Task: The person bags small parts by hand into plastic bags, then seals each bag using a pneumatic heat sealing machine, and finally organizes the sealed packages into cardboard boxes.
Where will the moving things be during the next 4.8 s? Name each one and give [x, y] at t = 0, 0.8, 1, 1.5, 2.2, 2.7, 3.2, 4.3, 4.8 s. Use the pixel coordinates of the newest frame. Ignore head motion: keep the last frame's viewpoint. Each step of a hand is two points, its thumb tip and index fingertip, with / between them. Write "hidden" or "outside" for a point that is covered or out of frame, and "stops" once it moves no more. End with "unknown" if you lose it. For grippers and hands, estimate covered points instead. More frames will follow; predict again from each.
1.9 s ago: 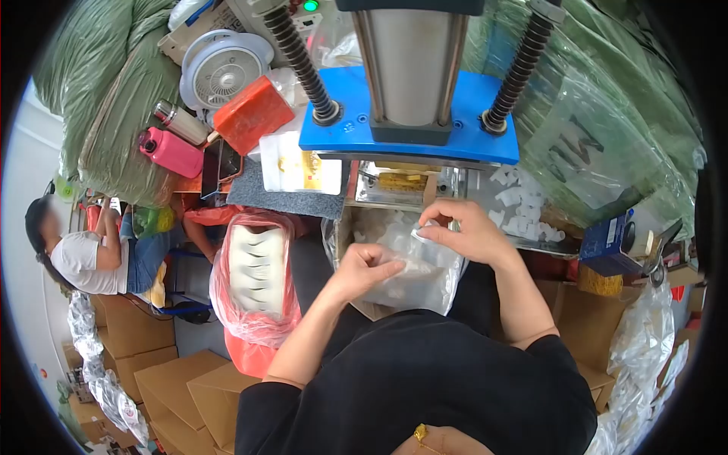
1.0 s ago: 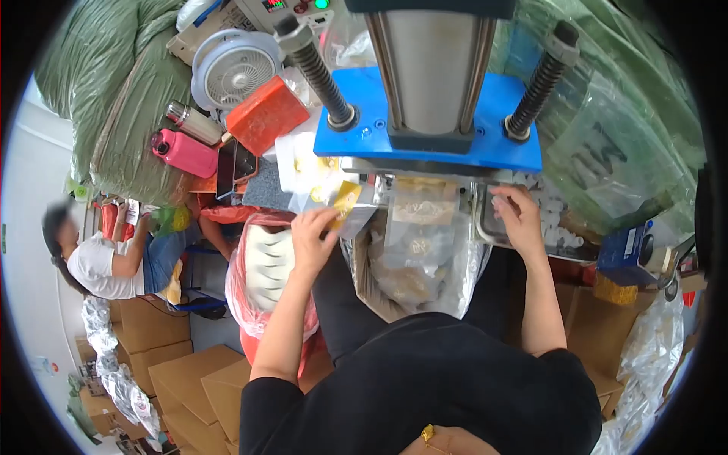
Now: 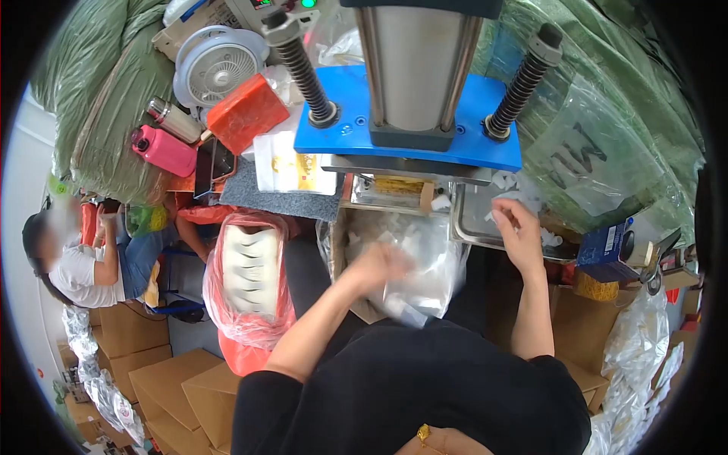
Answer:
clear pouch with gold label: [407, 284] [355, 280] [349, 281] [321, 286] [329, 286] hidden hidden hidden hidden
clear pouch with gold label: hidden [297, 164] [297, 164] [297, 164] [297, 164] [394, 266] [407, 275] hidden hidden
left hand: [412, 266]/[409, 270] [338, 276]/[342, 276] [333, 278]/[338, 278] [310, 280]/[313, 281] [321, 283]/[324, 281] [380, 276]/[373, 272] [400, 283]/[393, 284] [284, 118]/[285, 119] [373, 52]/[371, 48]
right hand: [497, 215]/[496, 203] [408, 269]/[410, 264] [416, 278]/[419, 275] [410, 283]/[408, 284] [402, 284]/[400, 283] [437, 255]/[434, 248] [438, 262]/[433, 255] [487, 213]/[487, 204] [488, 205]/[489, 202]

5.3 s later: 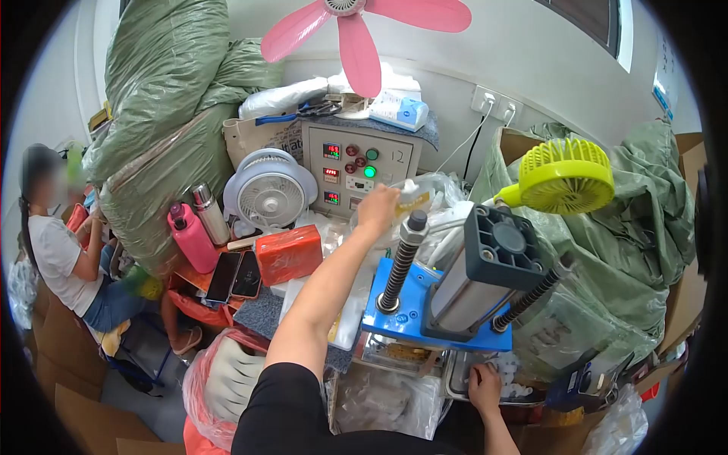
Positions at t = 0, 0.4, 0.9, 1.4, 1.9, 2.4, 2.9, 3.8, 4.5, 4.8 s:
clear pouch with gold label: [409, 205] [306, 372] [375, 426] [375, 426] [375, 426] [375, 426] [375, 426] hidden hidden hidden
clear pouch with gold label: hidden [327, 317] [332, 323] [348, 355] [412, 415] [408, 387] [406, 383] hidden hidden hidden
clear pouch with gold label: hidden hidden hidden hidden [338, 322] [338, 322] [339, 342] [405, 385] [401, 386] hidden
clear pouch with gold label: hidden hidden hidden hidden hidden hidden hidden [335, 320] [347, 352] [379, 387]
white plastic spout: hidden hidden [486, 372] [453, 385] [428, 382] hidden hidden hidden hidden hidden
white plastic spout: hidden hidden hidden hidden hidden [473, 370] [471, 365] [416, 348] hidden hidden
left hand: [398, 197]/[394, 196] [267, 342]/[268, 353] [341, 350]/[332, 329] [345, 366]/[339, 365] [398, 407]/[397, 409] [398, 369]/[397, 372] [329, 359]/[330, 353] [397, 369]/[395, 375] [333, 369]/[336, 358] [374, 395]/[373, 391]
right hand: [475, 372]/[475, 368] [464, 380]/[470, 371] [478, 377]/[486, 368] [459, 384]/[455, 379] [435, 398]/[433, 380] [475, 375]/[479, 362] [470, 372]/[473, 356] [466, 376]/[464, 366] [466, 355]/[474, 348] [443, 392]/[444, 385]

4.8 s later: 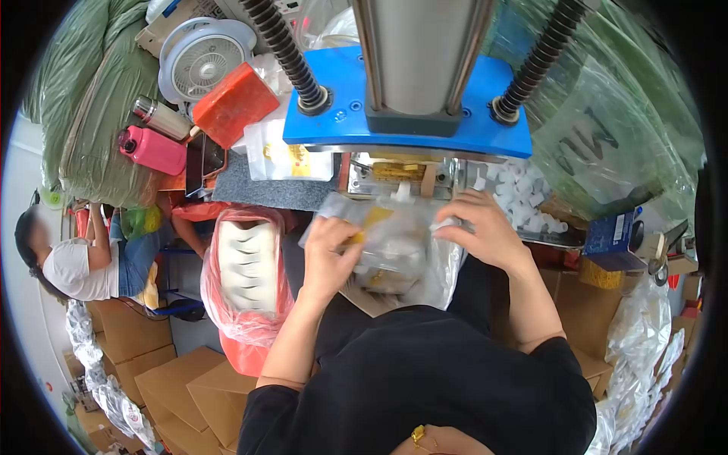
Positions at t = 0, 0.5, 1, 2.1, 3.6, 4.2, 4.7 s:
clear pouch with gold label: [362, 227] [405, 230] [401, 216] hidden hidden hidden hidden
clear pouch with gold label: [290, 154] [290, 154] [289, 154] [418, 246] hidden hidden hidden
clear pouch with gold label: hidden hidden hidden [296, 155] [345, 214] [404, 223] [400, 210]
white plastic spout: [439, 226] [408, 174] hidden hidden hidden hidden hidden
white plastic spout: hidden hidden [484, 177] [451, 224] hidden hidden hidden
white plastic spout: hidden hidden hidden hidden [461, 219] [404, 168] hidden
left hand: [360, 240]/[356, 234] [391, 209]/[391, 216] [309, 184]/[303, 163] [407, 256]/[403, 255] [342, 229]/[336, 228] [387, 211]/[388, 212] [316, 205]/[308, 172]
right hand: [446, 226]/[446, 215] [466, 213]/[466, 181] [484, 183]/[486, 173] [459, 231]/[452, 217] [468, 216]/[463, 207] [472, 201]/[468, 180] [486, 179]/[487, 173]

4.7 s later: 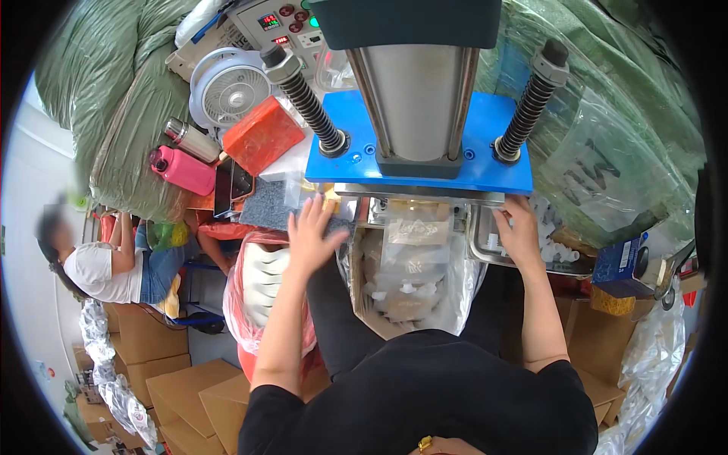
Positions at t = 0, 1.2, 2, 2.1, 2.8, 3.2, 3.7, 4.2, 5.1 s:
clear pouch with gold label: [322, 196] [323, 102] [323, 102] [323, 102] [323, 102] [323, 102] [323, 102] [323, 102] hidden
large clear plastic liner bag: [407, 290] [407, 290] [406, 290] [404, 299] [404, 293] [403, 291] [390, 289] [401, 282] [423, 293]
left hand: [338, 234]/[331, 203] [271, 84]/[264, 67] [329, 293]/[330, 296] [290, 296]/[296, 298] [412, 318]/[405, 271] [419, 297]/[414, 265] [384, 283]/[384, 271] [405, 277]/[403, 273] [412, 272]/[414, 277]
right hand: [497, 211]/[498, 205] [507, 227]/[506, 213] [490, 288]/[487, 291] [520, 280]/[515, 284] [430, 318]/[423, 313] [415, 290]/[421, 287] [379, 302]/[374, 283] [411, 260]/[405, 272] [415, 271]/[414, 273]

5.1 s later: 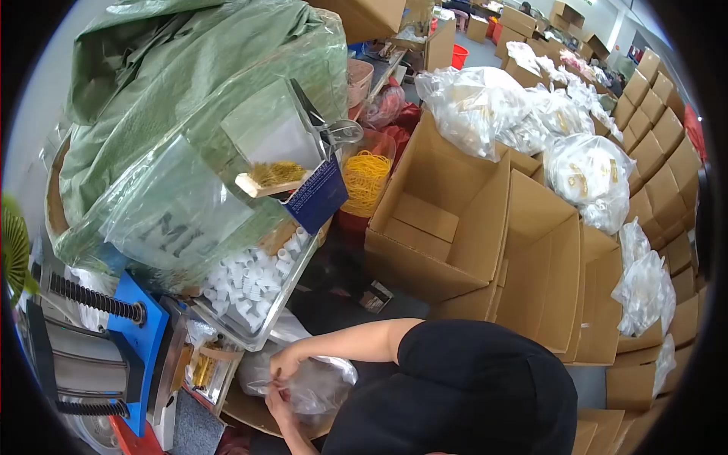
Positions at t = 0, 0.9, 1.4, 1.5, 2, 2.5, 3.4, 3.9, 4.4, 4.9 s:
large clear plastic liner bag: [301, 381] [281, 394] [278, 400] [283, 405] [295, 414] [585, 256] [473, 96] stops
large clear plastic liner bag: hidden hidden hidden hidden hidden hidden [351, 357] [297, 360] [313, 337] [317, 343]
left hand: [276, 384]/[281, 384] [270, 396]/[266, 397] [332, 426]/[333, 428] [362, 453]/[363, 453] [293, 411]/[295, 406] [334, 419]/[335, 373] [292, 346]/[295, 334] [305, 389]/[306, 380] [304, 359]/[304, 352] [301, 374]/[298, 374]
right hand: [277, 381]/[280, 382] [265, 386]/[280, 391] [241, 359]/[238, 347] [235, 363]/[230, 346] [293, 387]/[294, 377] [626, 167]/[613, 154] [525, 212]/[522, 206] [302, 332]/[301, 333] [302, 308]/[309, 316] [347, 362]/[343, 357]

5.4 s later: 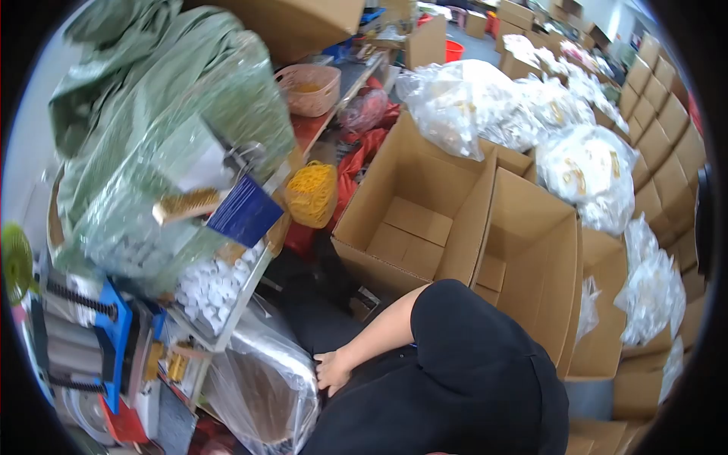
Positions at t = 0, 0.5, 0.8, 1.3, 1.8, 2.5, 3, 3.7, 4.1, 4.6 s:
large clear plastic liner bag: [259, 387] [256, 395] [253, 401] [251, 397] [243, 393] stops
stack of flat white pouches: hidden hidden hidden hidden hidden outside outside [268, 418] [230, 406] outside
left hand: outside/[288, 453] [270, 445]/[268, 439] [225, 429]/[212, 420] [207, 414]/[201, 412] [188, 410]/[185, 399] outside outside [263, 440]/[268, 428] [252, 420]/[225, 424] outside
right hand: [332, 395]/[328, 386] [320, 383]/[310, 380] [283, 327]/[277, 320] [247, 308]/[241, 295] [266, 272]/[264, 269] [264, 308]/[263, 301] [272, 338]/[270, 336] [268, 405]/[264, 395] [244, 386]/[239, 380] [310, 153]/[304, 150]

